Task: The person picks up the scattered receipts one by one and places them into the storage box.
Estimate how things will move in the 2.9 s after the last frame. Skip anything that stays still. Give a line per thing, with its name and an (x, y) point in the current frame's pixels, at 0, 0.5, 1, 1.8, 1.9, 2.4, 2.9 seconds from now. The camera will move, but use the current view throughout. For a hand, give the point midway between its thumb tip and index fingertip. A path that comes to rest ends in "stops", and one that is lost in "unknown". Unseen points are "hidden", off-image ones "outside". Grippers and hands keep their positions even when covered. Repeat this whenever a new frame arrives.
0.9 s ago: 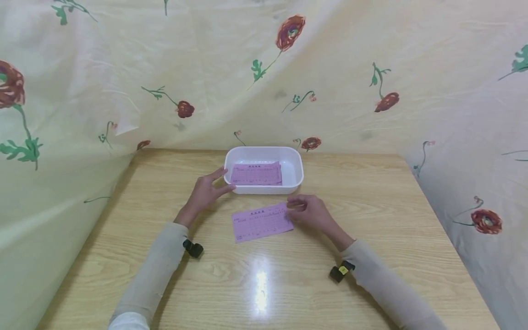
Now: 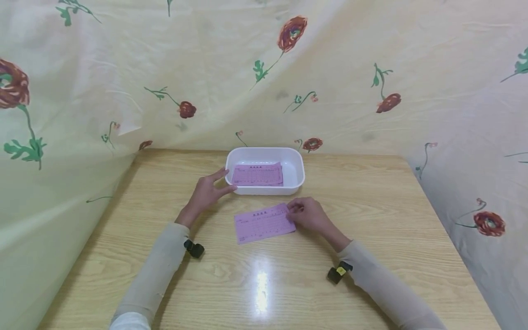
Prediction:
pink paper receipt: (265, 224) (265, 223) (266, 213) (274, 179) (275, 174) (274, 160) (270, 160)
right hand: (296, 213) (298, 212) (301, 206) (310, 175) (311, 170) (309, 157) (302, 157)

